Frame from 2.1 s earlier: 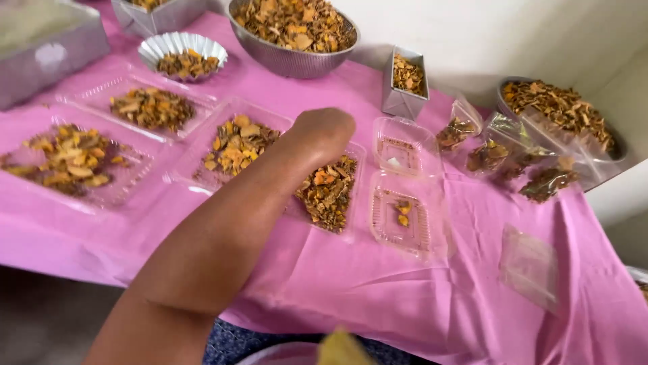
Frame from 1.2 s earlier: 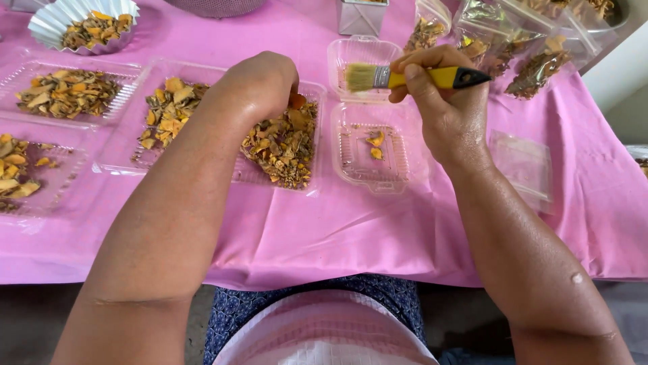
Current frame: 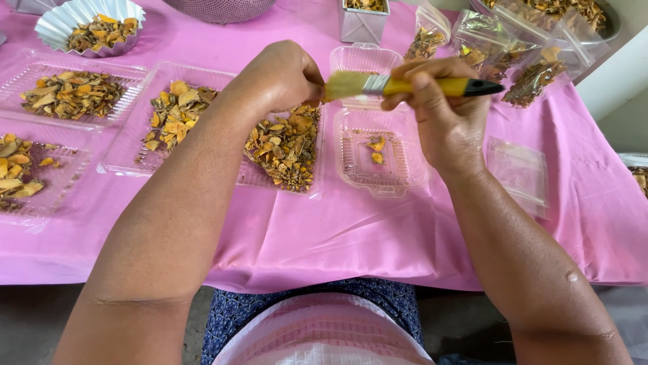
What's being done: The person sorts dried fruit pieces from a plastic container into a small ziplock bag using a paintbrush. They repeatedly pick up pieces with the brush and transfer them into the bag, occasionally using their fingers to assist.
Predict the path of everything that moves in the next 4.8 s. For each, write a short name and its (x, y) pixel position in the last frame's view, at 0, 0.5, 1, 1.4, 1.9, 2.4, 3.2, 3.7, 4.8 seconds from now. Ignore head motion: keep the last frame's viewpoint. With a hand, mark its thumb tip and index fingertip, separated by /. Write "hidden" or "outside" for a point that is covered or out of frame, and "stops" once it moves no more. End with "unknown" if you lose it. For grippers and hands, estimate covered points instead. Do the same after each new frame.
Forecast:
yellow-handled paintbrush: (410, 86) (433, 77) (456, 68) (410, 84) (416, 85) (417, 85) (412, 80) (425, 76) (439, 75)
bright orange dried fruit slice: (325, 95) (350, 90) (373, 148) (358, 164) stops
round tan dried fruit slice: hidden hidden hidden hidden hidden hidden hidden (338, 81) (366, 96)
left hand: (322, 98)/(327, 94) (343, 82)/(350, 85) (364, 148)/(351, 138) (280, 139)/(297, 122) (292, 123)/(283, 125) (274, 117)/(280, 124) (322, 90)/(319, 86) (325, 82)/(332, 81) (356, 88)/(365, 81)
right hand: (414, 79)/(410, 81) (445, 60)/(432, 71) (467, 55)/(460, 62) (402, 77)/(403, 79) (408, 73)/(405, 80) (409, 73)/(408, 82) (422, 74)/(418, 77) (420, 65)/(418, 71) (454, 48)/(448, 61)

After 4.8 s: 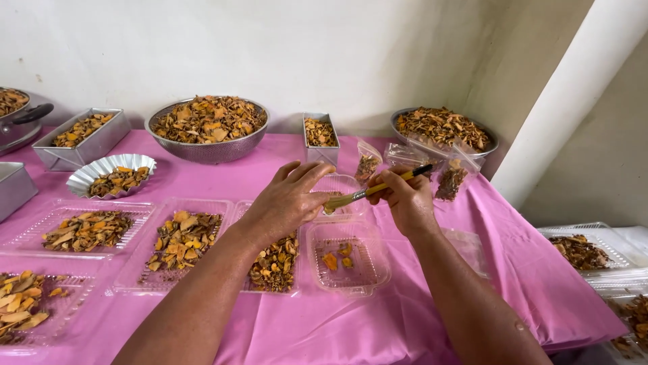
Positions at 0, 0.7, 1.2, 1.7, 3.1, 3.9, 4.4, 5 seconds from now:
yellow-handled paintbrush: (377, 189) (383, 186) (386, 183) (381, 187) (362, 197) (373, 185) (379, 187) (383, 182)
round tan dried fruit slice: (329, 208) (331, 215) (336, 223) (328, 269) stops
left hand: (320, 204)/(326, 198) (324, 219)/(337, 207) (334, 219)/(327, 219) (276, 225)/(284, 233) (298, 209)/(304, 208) (307, 201)/(333, 167) (312, 209)/(333, 173) (316, 207)/(327, 202)
right hand: (382, 172)/(381, 180) (383, 173)/(385, 178) (386, 171)/(390, 178) (378, 176)/(379, 184) (369, 186)/(365, 191) (380, 171)/(370, 180) (385, 172)/(377, 184) (393, 168)/(385, 177)

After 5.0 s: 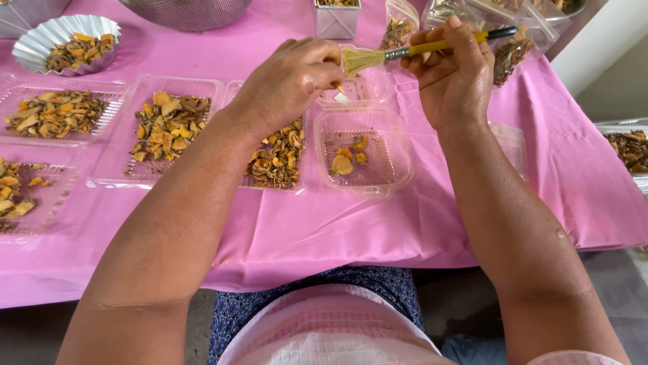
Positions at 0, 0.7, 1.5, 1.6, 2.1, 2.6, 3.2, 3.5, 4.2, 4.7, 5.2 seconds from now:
small yellow dried fruit piece: (339, 89) (345, 78) (346, 80) (346, 78) (345, 79) (342, 81) (343, 81) (345, 80) (360, 120) (350, 147) (350, 147)
left hand: (330, 85)/(344, 79) (331, 79)/(337, 81) (336, 71)/(346, 70) (335, 69)/(347, 69) (330, 70)/(343, 68) (332, 75)/(341, 73) (325, 73)/(343, 73) (325, 70)/(345, 69) (350, 111)/(363, 113) (290, 110)/(295, 110) (262, 151)/(264, 127)

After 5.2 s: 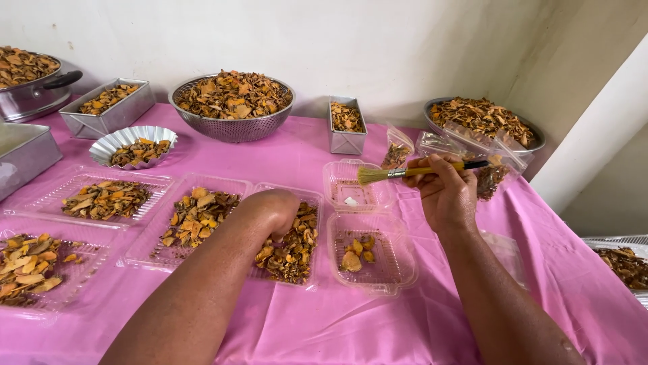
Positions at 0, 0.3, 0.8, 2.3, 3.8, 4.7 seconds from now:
yellow-handled paintbrush: (422, 170) (421, 172) (420, 173) (398, 175) (419, 174) (415, 175)
golden dried fruit slice: hidden hidden hidden (331, 187) (364, 249) (363, 249)
left hand: (276, 245)/(280, 224) (273, 225)/(284, 214) (273, 226)/(283, 218) (323, 185)/(327, 169) (368, 235)/(373, 240) (307, 228)/(307, 213)
right hand: (433, 155)/(426, 164) (432, 156)/(425, 165) (430, 157)/(427, 164) (404, 169)/(400, 170) (426, 160)/(425, 166) (422, 160)/(419, 168)

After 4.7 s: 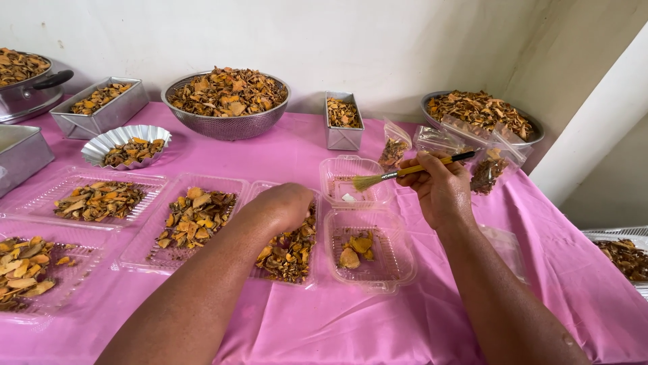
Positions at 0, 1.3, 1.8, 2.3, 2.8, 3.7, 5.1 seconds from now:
yellow-handled paintbrush: (413, 169) (414, 171) (411, 171) (410, 172) (406, 175) (410, 172) (399, 170)
left hand: (304, 225)/(304, 210) (282, 240)/(288, 216) (290, 238)/(293, 227) (286, 223)/(290, 225) (282, 213)/(320, 203) (281, 210)/(300, 204) (312, 185)/(314, 184)
right hand: (419, 153)/(417, 161) (419, 152)/(417, 162) (418, 154)/(414, 162) (416, 154)/(414, 162) (416, 160)/(409, 163) (417, 155)/(414, 163) (411, 161)/(404, 163)

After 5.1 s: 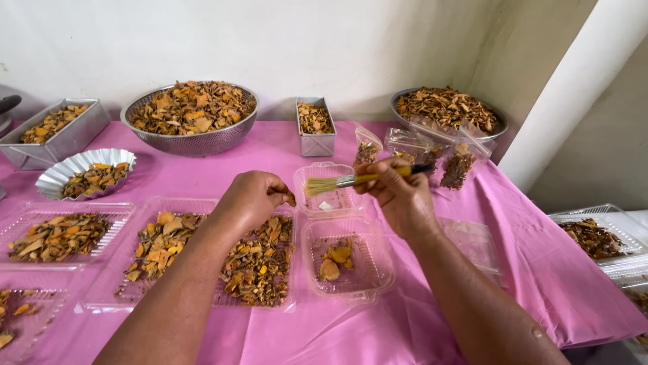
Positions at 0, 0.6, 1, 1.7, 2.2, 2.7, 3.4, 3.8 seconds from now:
yellow-handled paintbrush: (369, 177) (361, 183) (378, 175) (382, 173) (378, 175) (375, 178) (359, 175) (366, 173)
narrow dried fruit slice: (291, 200) (301, 174) (321, 188) (345, 272) stops
brown dried fruit piece: hidden hidden hidden hidden hidden (266, 213) (288, 177) (302, 175)
left hand: (285, 199)/(287, 197) (290, 175)/(297, 172) (306, 190)/(315, 188) (316, 220)/(330, 221) (265, 233)/(272, 223) (263, 207)/(264, 218) (280, 176)/(287, 176) (293, 176)/(303, 171)
right hand: (379, 168)/(373, 170) (365, 174)/(363, 174) (388, 165)/(384, 168) (388, 161)/(387, 165) (383, 163)/(380, 168) (380, 165)/(376, 169) (370, 170)/(364, 168) (379, 165)/(370, 167)

